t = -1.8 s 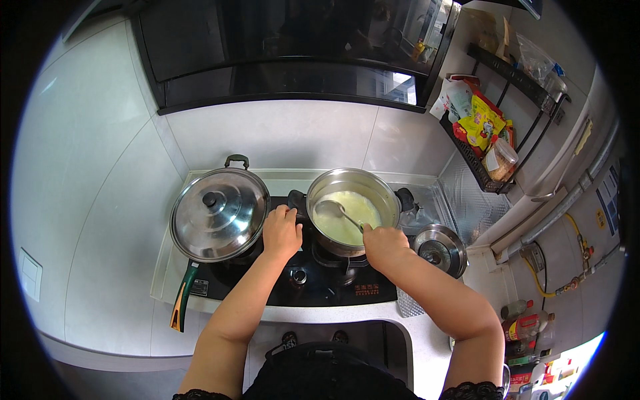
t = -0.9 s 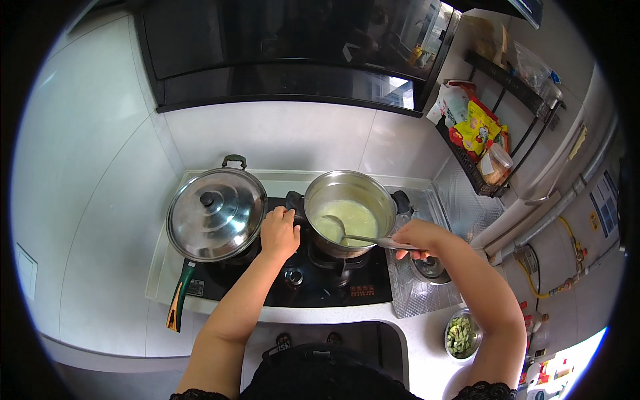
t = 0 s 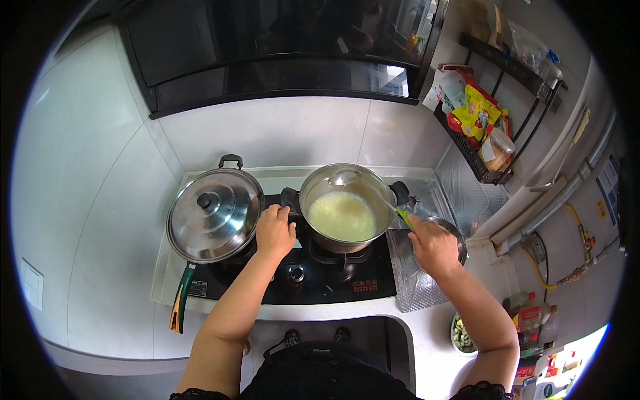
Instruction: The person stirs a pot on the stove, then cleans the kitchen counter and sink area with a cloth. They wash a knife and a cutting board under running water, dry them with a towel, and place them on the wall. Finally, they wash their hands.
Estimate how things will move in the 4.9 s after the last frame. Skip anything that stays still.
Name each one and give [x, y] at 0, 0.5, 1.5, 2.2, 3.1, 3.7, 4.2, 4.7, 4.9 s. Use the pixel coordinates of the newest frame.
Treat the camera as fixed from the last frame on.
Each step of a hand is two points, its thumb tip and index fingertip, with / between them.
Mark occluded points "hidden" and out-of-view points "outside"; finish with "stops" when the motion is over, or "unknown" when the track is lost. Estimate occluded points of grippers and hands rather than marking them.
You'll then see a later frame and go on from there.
steel ladle with green handle: [380, 196] [352, 213] [346, 224] [366, 229] [365, 210] [354, 236] [352, 211] [366, 229] [364, 238]
right hand: [414, 235]/[412, 216] [391, 236]/[376, 221] [379, 244]/[375, 235] [391, 250]/[390, 247] [383, 241]/[381, 227] [392, 247]/[391, 246] [369, 241]/[370, 226] [390, 258]/[388, 248] [394, 256]/[393, 251]

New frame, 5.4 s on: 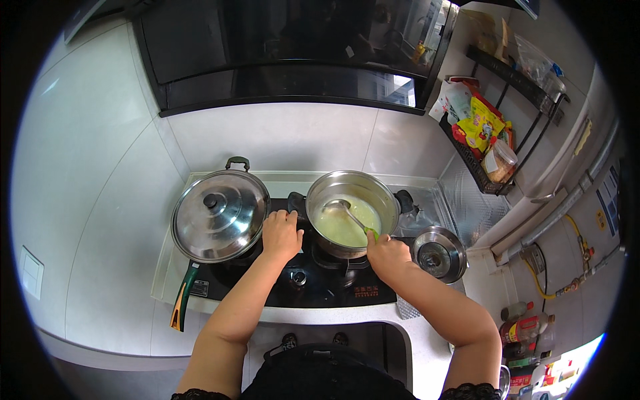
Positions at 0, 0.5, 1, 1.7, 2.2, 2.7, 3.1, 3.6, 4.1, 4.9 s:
steel ladle with green handle: [356, 220] [371, 240] [353, 219] [363, 234] [375, 225] [365, 223] [354, 218] [381, 227] [352, 226] [368, 241]
right hand: [378, 251]/[377, 235] [399, 257]/[397, 255] [374, 248]/[376, 237] [390, 239]/[393, 247] [414, 234]/[411, 238] [409, 248]/[396, 232] [393, 240]/[380, 226] [410, 244]/[408, 240] [381, 248]/[378, 239] [403, 248]/[399, 245]

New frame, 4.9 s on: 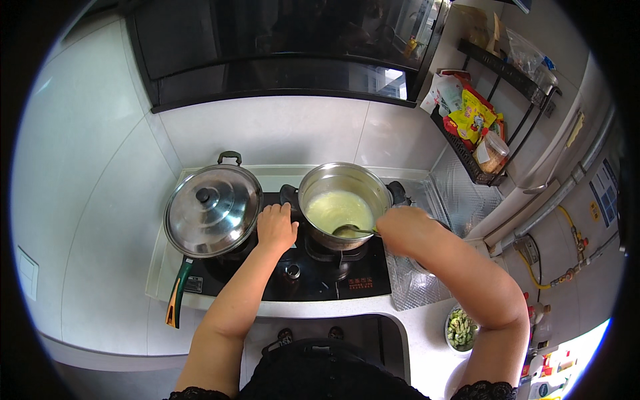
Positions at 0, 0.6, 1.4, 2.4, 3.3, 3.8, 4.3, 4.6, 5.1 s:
steel ladle with green handle: [360, 231] [349, 206] [353, 228] [355, 231] [359, 216] [361, 222] [371, 205] [348, 215] [371, 213]
right hand: [396, 237]/[392, 234] [364, 234]/[364, 221] [388, 238]/[385, 236] [394, 238]/[390, 236] [384, 237]/[387, 237] [389, 227]/[390, 235] [401, 233]/[401, 211] [380, 242]/[367, 223] [392, 241]/[389, 232]

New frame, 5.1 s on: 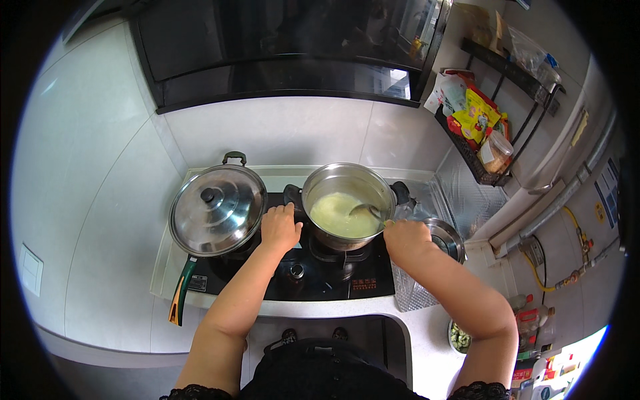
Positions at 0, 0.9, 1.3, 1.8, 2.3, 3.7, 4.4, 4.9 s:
steel ladle with green handle: [375, 213] [362, 210] [364, 214] [364, 223] stops
left hand: [299, 224]/[289, 204] [299, 227]/[291, 204] [303, 247]/[300, 230] [302, 268]/[297, 254] [305, 275]/[296, 268] [310, 277]/[317, 275] [415, 371]/[419, 360] [433, 330]/[431, 330]
right hand: [396, 241]/[393, 232] [385, 243]/[380, 224] [384, 247]/[381, 228] [349, 286]/[344, 272] [336, 303]/[337, 292] [352, 344]/[360, 334] outside outside

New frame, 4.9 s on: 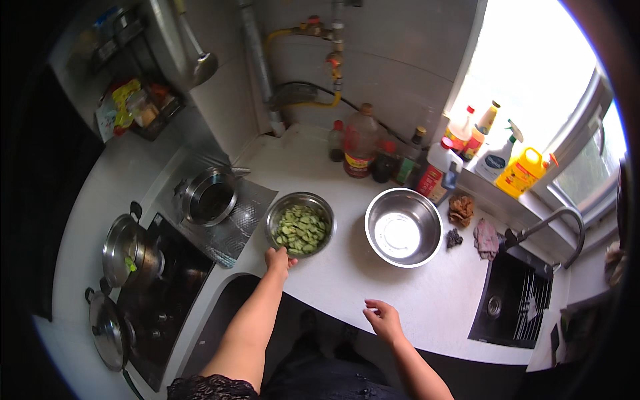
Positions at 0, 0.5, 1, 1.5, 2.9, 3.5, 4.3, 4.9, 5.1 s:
steel bowl of cucumber slices: [300, 225] [300, 244] [300, 254] [319, 261] [317, 262] [318, 254] [306, 261] [304, 256] [302, 265]
left hand: [284, 248]/[284, 249] [278, 273]/[279, 274] [279, 279]/[280, 283] [297, 279]/[297, 285] [294, 279]/[293, 285] [294, 274]/[295, 278] [284, 277]/[284, 281] stops
right hand: [365, 309]/[367, 300] [344, 263]/[341, 254] [346, 275]/[341, 271] [361, 278]/[357, 276] [357, 278]/[353, 280] [359, 275]/[355, 275] [345, 278]/[342, 276] [346, 276]/[342, 275] unknown

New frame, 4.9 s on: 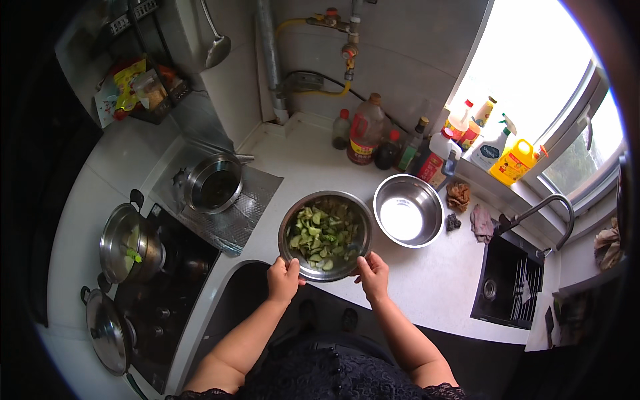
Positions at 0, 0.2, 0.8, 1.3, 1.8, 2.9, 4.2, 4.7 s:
steel bowl of cucumber slices: [324, 236] [321, 245] [316, 242] [306, 231] [302, 202] stops
pink cleaning cloth: [481, 223] [481, 223] [481, 223] [481, 223] [481, 223] [486, 218] [464, 310] [482, 320]
left hand: [295, 260]/[295, 266] [294, 265]/[295, 271] [296, 269]/[297, 272] [284, 253]/[286, 256] [287, 223]/[288, 229] [423, 276]/[420, 276] [413, 293]/[410, 289] [432, 308]/[431, 306]

